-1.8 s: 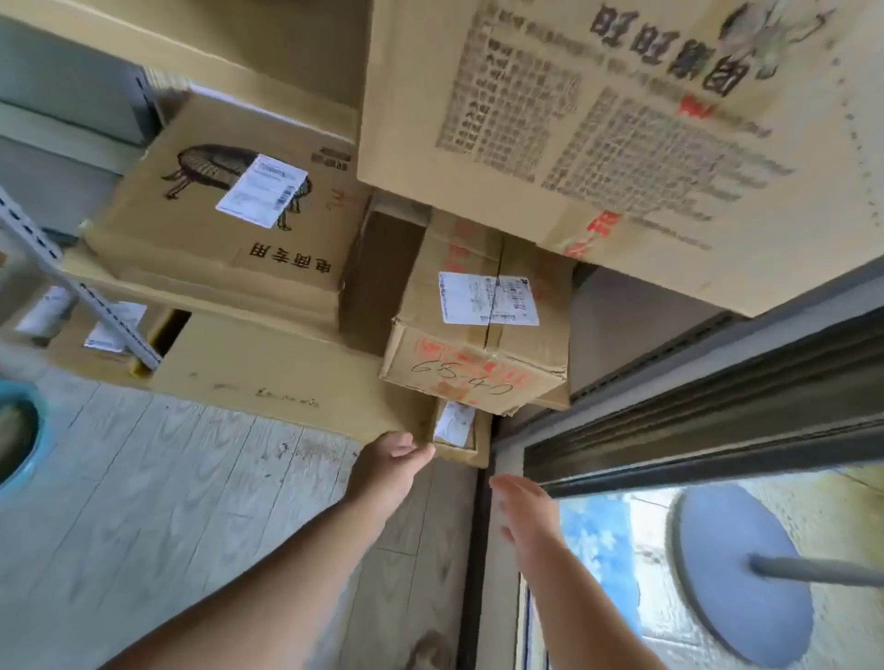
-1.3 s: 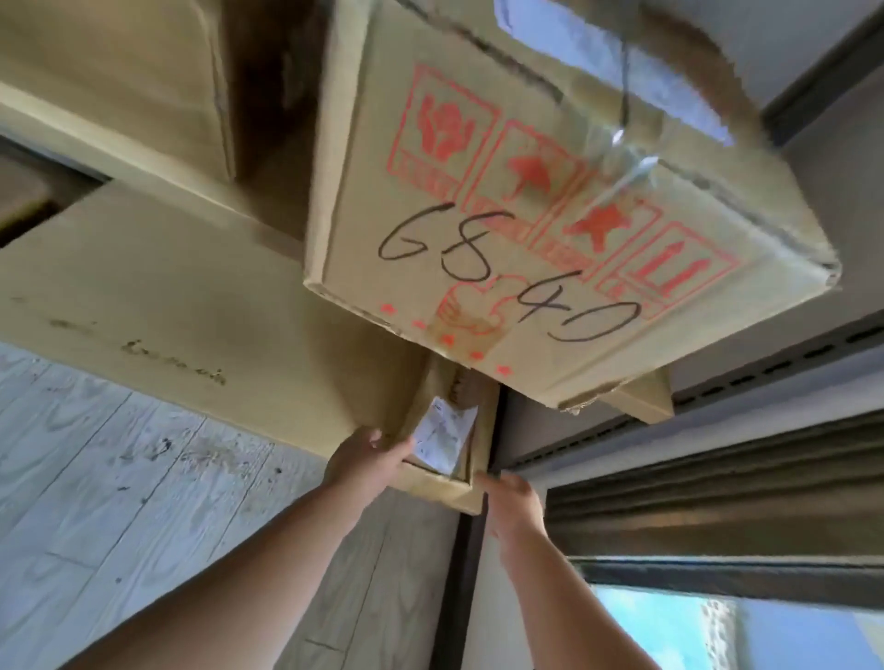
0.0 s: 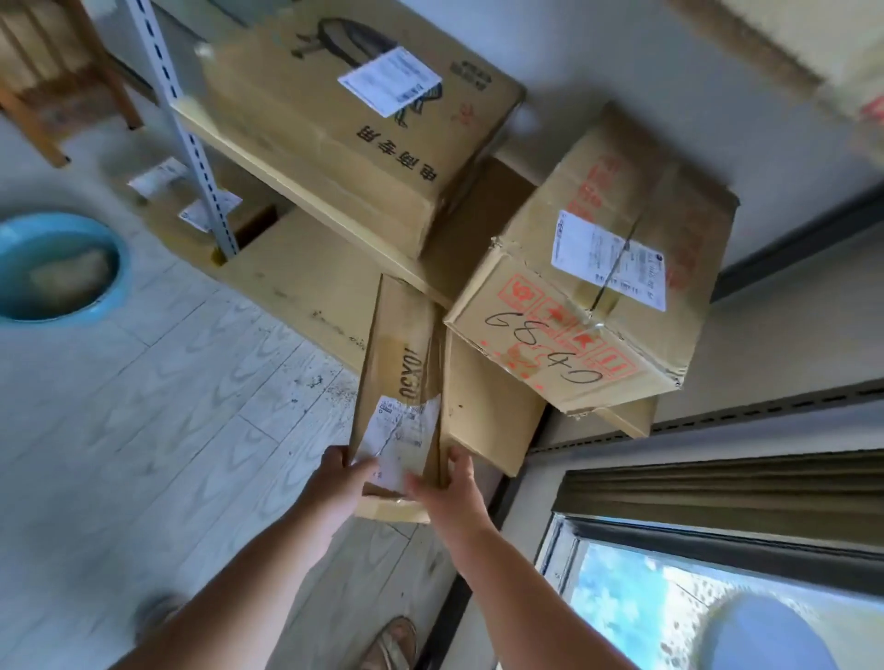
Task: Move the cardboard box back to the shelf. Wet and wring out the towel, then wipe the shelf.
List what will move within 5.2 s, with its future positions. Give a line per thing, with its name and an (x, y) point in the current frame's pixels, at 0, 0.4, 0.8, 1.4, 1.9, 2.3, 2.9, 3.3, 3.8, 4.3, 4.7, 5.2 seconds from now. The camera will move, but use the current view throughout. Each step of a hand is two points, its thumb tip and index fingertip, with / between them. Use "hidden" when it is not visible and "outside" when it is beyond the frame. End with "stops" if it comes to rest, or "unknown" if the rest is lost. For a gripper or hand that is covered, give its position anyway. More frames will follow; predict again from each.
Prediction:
long narrow cardboard box: (401, 394) (289, 372) (13, 132) outside outside outside outside (150, 69) (207, 180) (199, 170) (169, 155) (169, 155)
left hand: (382, 454)/(363, 459) (221, 442)/(209, 458) outside outside outside outside outside (28, 5)/(21, 6) (131, 164)/(136, 161) (116, 142)/(128, 147) (33, 89)/(55, 93) outside/(17, 151)
right hand: (402, 478)/(436, 449) (274, 464)/(336, 423) outside/(67, 221) outside outside outside outside (47, 45)/(101, 65) (145, 183)/(173, 180) (138, 161)/(181, 174) (54, 127)/(112, 148) (18, 159)/(73, 175)

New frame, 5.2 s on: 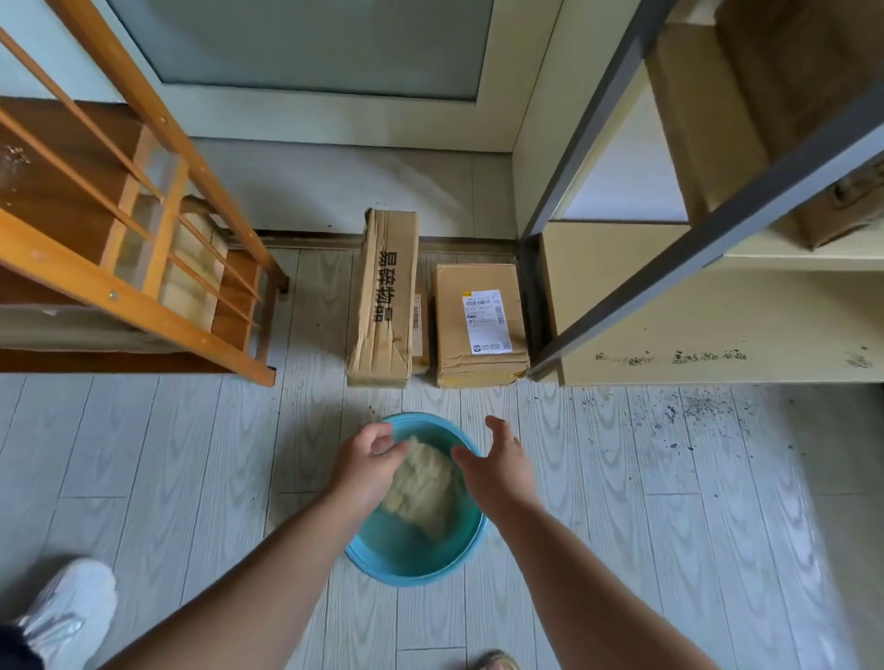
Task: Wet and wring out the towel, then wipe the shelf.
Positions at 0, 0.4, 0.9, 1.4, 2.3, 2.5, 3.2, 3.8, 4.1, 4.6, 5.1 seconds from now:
beige towel: (423, 488) (423, 488) (417, 489) (412, 483) (386, 495) (403, 497) (401, 494) (392, 515) (409, 491) (407, 492) (399, 479)
left hand: (405, 441)/(395, 426) (387, 485)/(380, 472) (412, 465)/(400, 459) (403, 464)/(403, 461) (390, 456)/(393, 483) (400, 450)/(410, 472) (377, 463)/(390, 468) unknown
right hand: (456, 441)/(486, 410) (422, 479)/(449, 454) (429, 461)/(440, 440) (430, 461)/(430, 462) (377, 488)/(386, 483) (414, 460)/(419, 472) (407, 464)/(412, 465) (384, 493)/(396, 477) (430, 458)/(438, 467) (431, 482)/(432, 476) (405, 456)/(414, 463)

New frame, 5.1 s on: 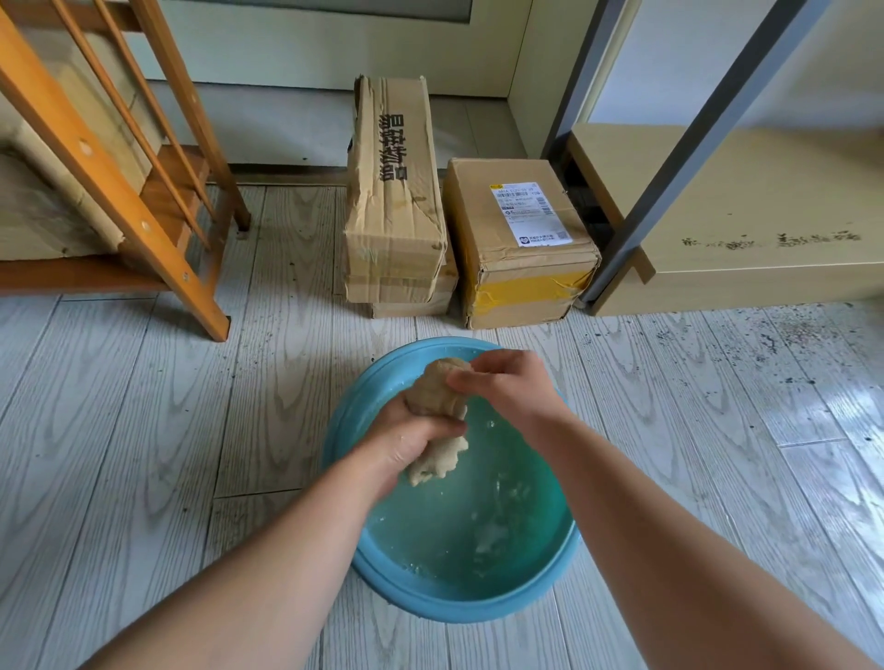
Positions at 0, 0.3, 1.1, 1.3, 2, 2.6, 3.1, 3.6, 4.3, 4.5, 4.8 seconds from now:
beige towel: (439, 417) (454, 413) (452, 422) (452, 422) (444, 399) (462, 405) (468, 377) (488, 385) (452, 362) (450, 345) (474, 293)
left hand: (471, 429)/(460, 410) (484, 437)/(479, 398) (471, 461)/(470, 452) (474, 434)/(478, 437) (471, 428)/(513, 427) (478, 435)/(469, 448) (485, 386)/(455, 386) (522, 408)/(501, 417) (475, 409)/(462, 390) (478, 393)/(462, 377) (470, 310)/(497, 301)
right hand: (447, 374)/(464, 381) (453, 368)/(424, 379) (418, 327)/(454, 370) (433, 322)/(461, 360) (437, 330)/(444, 313) (451, 312)/(467, 353) (450, 281)/(461, 320) (497, 268)/(486, 294) (446, 306)/(457, 318) (441, 334)/(449, 334) (486, 263)/(483, 248)

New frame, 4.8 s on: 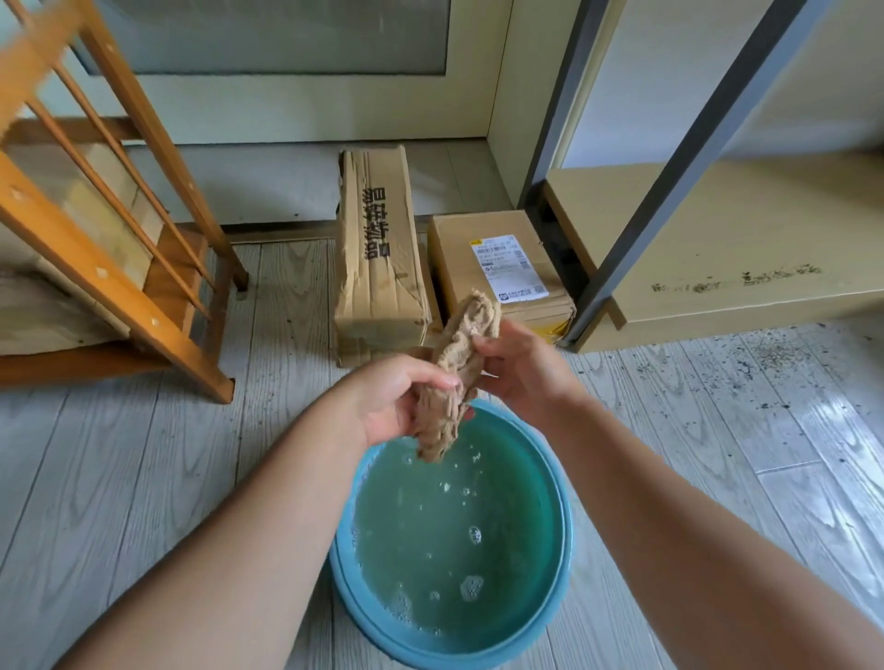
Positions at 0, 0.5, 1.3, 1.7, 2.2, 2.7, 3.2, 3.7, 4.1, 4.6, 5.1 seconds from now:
beige towel: (453, 376) (595, 122) hidden hidden hidden hidden hidden outside (746, 183) (680, 209) (641, 198)
left hand: (450, 393)/(474, 381) outside/(568, 103) unknown
right hand: (463, 348)/(460, 333) outside/(548, 109) unknown

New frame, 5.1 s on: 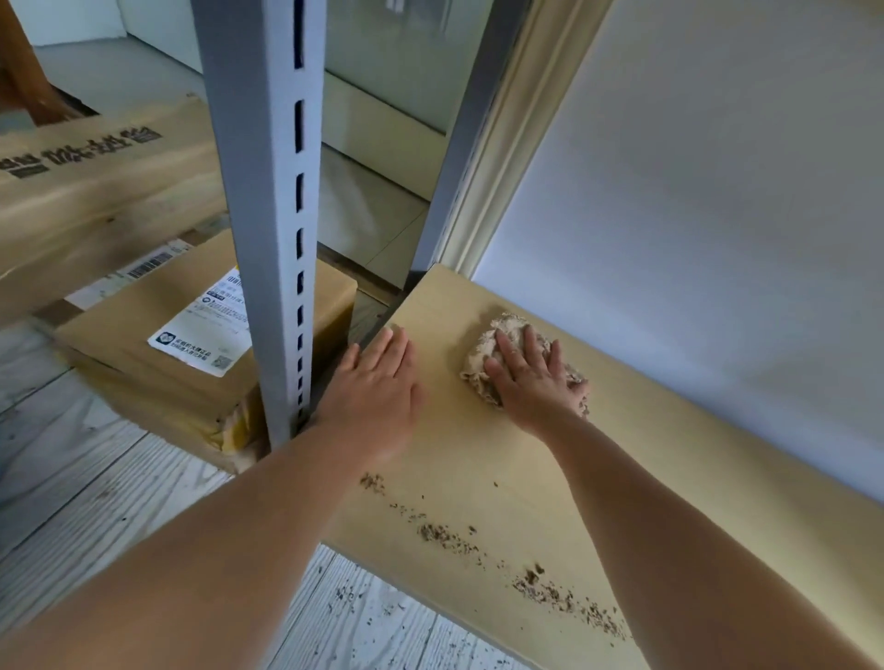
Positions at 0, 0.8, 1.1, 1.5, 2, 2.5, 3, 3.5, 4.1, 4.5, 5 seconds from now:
beige towel: (518, 365) (517, 337) (620, 389) (492, 353) (641, 435) (467, 337) (520, 361) (519, 377) (383, 432) (318, 561) (497, 381)
left hand: (422, 376)/(412, 329) (418, 378)/(412, 332) (420, 377)/(412, 331) (418, 376)/(413, 334) (420, 374)/(413, 332) (419, 376)/(407, 344) (416, 375)/(408, 332) (330, 384)/(270, 388) (330, 371)/(318, 364) (328, 367)/(316, 368) (330, 370)/(313, 371)
right hand: (489, 359)/(498, 327) (497, 332)/(503, 304) (604, 383)/(618, 362) (462, 343)/(479, 317) (615, 407)/(644, 400) (434, 332)/(445, 303) (492, 360)/(495, 328) (482, 360)/(500, 332) (354, 453)/(325, 419) (320, 563)/(280, 557) (493, 378)/(480, 355)

